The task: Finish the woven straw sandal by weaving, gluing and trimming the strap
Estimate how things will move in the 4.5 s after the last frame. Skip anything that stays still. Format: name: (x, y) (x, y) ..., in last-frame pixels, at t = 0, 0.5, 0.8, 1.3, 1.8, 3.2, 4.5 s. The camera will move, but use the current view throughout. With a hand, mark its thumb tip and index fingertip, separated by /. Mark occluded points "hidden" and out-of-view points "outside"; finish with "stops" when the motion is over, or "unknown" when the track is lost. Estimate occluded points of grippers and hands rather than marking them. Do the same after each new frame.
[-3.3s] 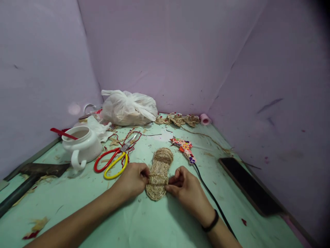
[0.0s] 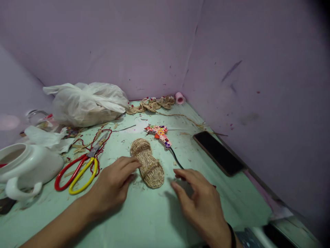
woven straw sandal: (147, 163) (147, 162) (147, 161) (146, 160) (145, 157) (145, 162) (142, 172)
left hand: (131, 175)/(142, 166) (141, 172)/(155, 169) (141, 170)/(155, 167) (136, 173)/(157, 161) (138, 161)/(144, 132) (119, 163)/(132, 148) (128, 184)/(132, 182)
right hand: (171, 185)/(174, 181) (153, 186)/(161, 171) (153, 184)/(160, 171) (150, 191)/(165, 164) (155, 178)/(159, 157) (146, 189)/(156, 168) (158, 180)/(154, 168)

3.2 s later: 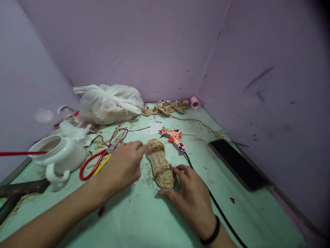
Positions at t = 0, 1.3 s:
woven straw sandal: (160, 164) (157, 173)
left hand: (137, 161)/(149, 149) (143, 183)/(147, 181)
right hand: (160, 190)/(171, 171) (174, 184)/(169, 170)

